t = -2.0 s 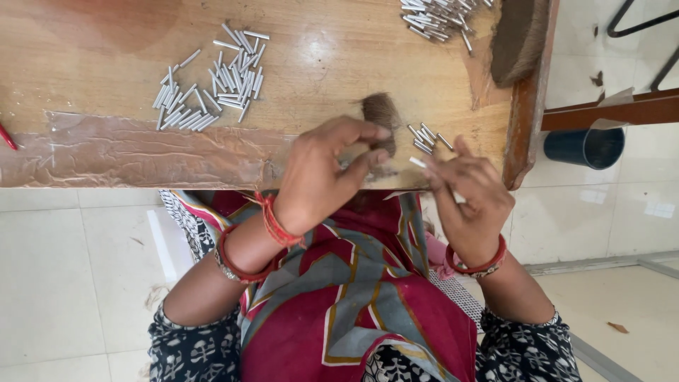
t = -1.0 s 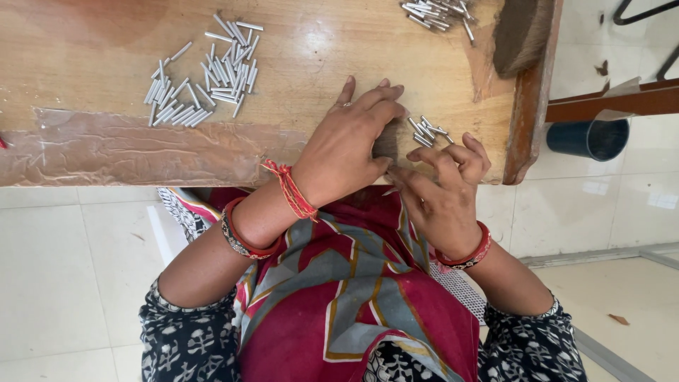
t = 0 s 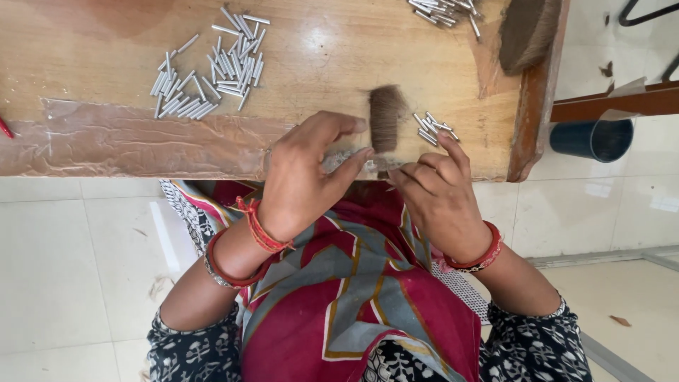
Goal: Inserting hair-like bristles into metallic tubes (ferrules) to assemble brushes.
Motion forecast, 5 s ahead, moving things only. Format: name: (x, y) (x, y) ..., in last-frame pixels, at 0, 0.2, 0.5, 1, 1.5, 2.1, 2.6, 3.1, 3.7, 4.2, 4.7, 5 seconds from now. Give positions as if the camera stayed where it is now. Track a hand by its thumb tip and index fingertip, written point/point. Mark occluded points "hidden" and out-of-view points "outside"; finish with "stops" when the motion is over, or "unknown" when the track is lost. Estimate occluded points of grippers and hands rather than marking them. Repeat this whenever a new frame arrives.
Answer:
small bundle of brown bristles: (384, 118) (384, 118) (384, 118) (384, 118) (384, 118) (384, 118) (384, 118) (384, 118) (384, 118) (384, 118) (390, 137) (390, 148)
silver metal ferrule: hidden hidden hidden hidden hidden (370, 148) (399, 212) (395, 203) (399, 204) (406, 212) hidden hidden
thin tuft of bristles: hidden hidden hidden (400, 187) (397, 191) (400, 190) (406, 203) hidden hidden hidden hidden hidden
left hand: (368, 153)/(356, 124) (358, 170)/(349, 156) (378, 200)/(377, 189) (387, 205)/(387, 203) (294, 97)/(284, 90) (366, 159)/(378, 131) (387, 198)/(387, 195) (381, 193)/(375, 183) (383, 199)/(378, 188) (389, 203)/(386, 198) (380, 140)/(390, 124) (379, 148)/(389, 140)
right hand: (399, 185)/(391, 171) (395, 190)/(390, 176) (398, 200)/(395, 191) (402, 210)/(395, 193) (418, 199)/(410, 190) (422, 204)/(414, 196) (408, 214)/(410, 206) (401, 206)/(400, 194) (400, 216)/(408, 182) (413, 216)/(404, 199) (428, 181)/(403, 165) (421, 182)/(393, 168)

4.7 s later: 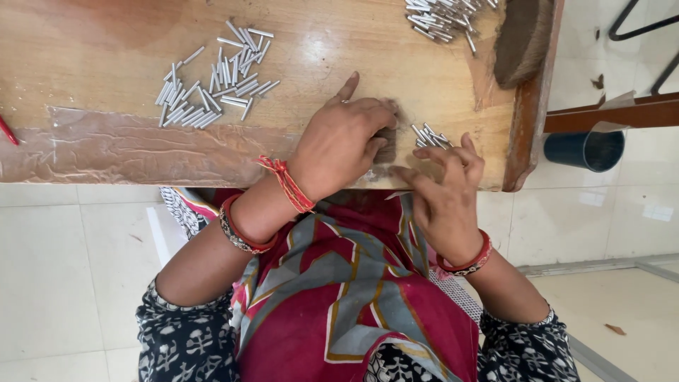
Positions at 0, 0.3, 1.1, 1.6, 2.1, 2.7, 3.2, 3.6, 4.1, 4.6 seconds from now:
thin tuft of bristles: hidden hidden hidden hidden hidden (398, 188) (391, 193) (394, 193) (405, 203) hidden
left hand: (377, 143)/(387, 128) (377, 151)/(386, 143) (386, 165)/(398, 121) (385, 155)/(383, 122) (373, 202)/(370, 187) (386, 208)/(383, 207) (273, 87)/(267, 87) (333, 140)/(341, 122) (386, 199)/(385, 194) (382, 194)/(378, 186)
right hand: (424, 184)/(400, 168) (418, 185)/(390, 171) (398, 184)/(396, 179) (396, 188)/(390, 173) (392, 199)/(390, 190) (402, 213)/(393, 196) (407, 201)/(403, 191) (410, 204)/(405, 195) (406, 213)/(409, 204) (401, 205)/(399, 196)

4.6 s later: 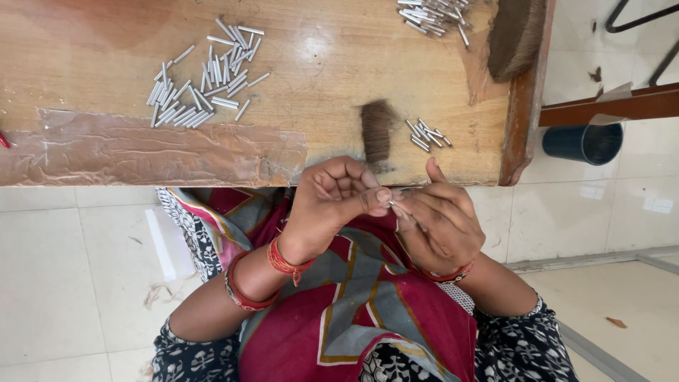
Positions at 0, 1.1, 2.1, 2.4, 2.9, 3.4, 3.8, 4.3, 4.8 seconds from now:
small bundle of brown bristles: (377, 129) (377, 129) (380, 136) (379, 152) (383, 147) (387, 147) (380, 126) stops
left hand: (381, 195)/(376, 187) (382, 202)/(379, 196) (374, 140)/(377, 118) (374, 151)/(381, 139) (378, 163)/(388, 125) (382, 164)/(387, 125) (380, 150)/(379, 118) (360, 190)/(353, 178) (384, 205)/(379, 200)
right hand: (400, 206)/(398, 197) (406, 214)/(399, 194) (430, 173)/(423, 154) (415, 185)/(388, 173) (395, 188)/(391, 181) (396, 184)/(394, 179) (393, 187)/(388, 177) (389, 195)/(387, 189) (396, 210)/(396, 195)

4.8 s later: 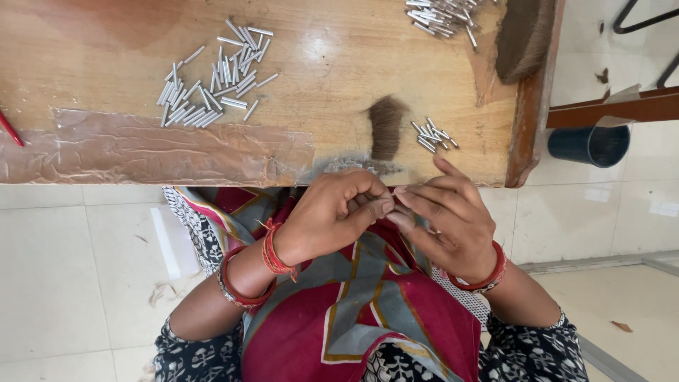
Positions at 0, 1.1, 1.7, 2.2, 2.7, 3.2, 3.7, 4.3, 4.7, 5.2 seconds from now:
small bundle of brown bristles: (386, 127) (386, 127) (386, 127) (386, 127) (386, 127) (386, 127) (386, 133) (385, 151) (389, 149) (383, 141)
silver metal ferrule: hidden (374, 159) (399, 217) (397, 200) (400, 203) (401, 213) (436, 143) hidden hidden hidden
thin tuft of bristles: (394, 192) (396, 197) (407, 205) hidden hidden hidden hidden hidden hidden hidden
left hand: (387, 207)/(382, 203) (369, 167)/(377, 149) (388, 203)/(388, 200) (383, 192)/(379, 183) (383, 198)/(379, 187) (384, 209)/(380, 201) (380, 151)/(386, 125) (379, 161)/(391, 134) (383, 164)/(401, 121) (383, 157)/(393, 116)
right hand: (400, 213)/(399, 197) (413, 206)/(412, 198) (409, 214)/(410, 208) (407, 204)/(401, 193) (408, 214)/(405, 192) (411, 218)/(403, 201) (438, 164)/(435, 151) (418, 190)/(393, 178) (399, 189)/(395, 179) (398, 190)/(393, 182)

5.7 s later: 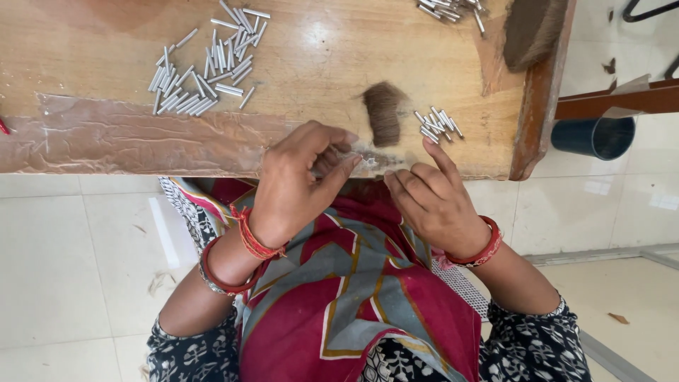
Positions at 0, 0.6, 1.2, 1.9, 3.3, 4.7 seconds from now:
small bundle of brown bristles: (383, 114) (383, 114) (383, 114) (383, 114) (383, 114) (390, 132)
thin tuft of bristles: hidden (393, 186) (395, 186) (408, 186) hidden hidden
left hand: (355, 160)/(348, 139) (385, 196)/(383, 192) (363, 179)/(367, 172) (384, 188)/(388, 178) (385, 192)/(380, 183) (385, 149)/(403, 103)
right hand: (396, 191)/(387, 176) (399, 200)/(397, 188) (413, 202)/(403, 192) (411, 202)/(412, 196) (400, 208)/(408, 175) (404, 173)/(399, 166)

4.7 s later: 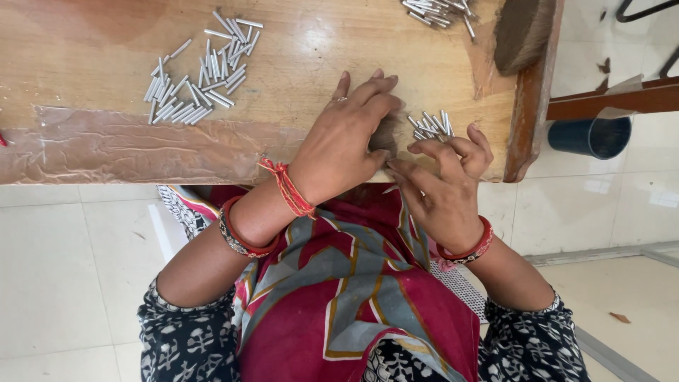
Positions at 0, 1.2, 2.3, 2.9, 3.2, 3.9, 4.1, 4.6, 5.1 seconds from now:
small bundle of brown bristles: (384, 135) (369, 111) stops
silver metal ferrule: hidden hidden hidden hidden (372, 168) (395, 211) (389, 205) (397, 195) (397, 201)
thin tuft of bristles: hidden hidden (391, 188) (388, 190) (393, 190) (401, 200) hidden hidden hidden
left hand: (380, 152)/(396, 106) (348, 155)/(340, 128) (383, 201)/(386, 202) (241, 88)/(235, 78) (363, 170)/(370, 153) (382, 199)/(385, 197) (380, 194)/(379, 188) (380, 190)/(378, 181) (381, 196)/(375, 186)
right hand: (399, 175)/(394, 168) (396, 186)/(386, 173) (404, 207)/(390, 195) (409, 197)/(398, 187) (409, 201)/(404, 195) (402, 211)/(406, 202) (397, 205)/(399, 196) (396, 203)/(397, 176) (404, 208)/(401, 187)

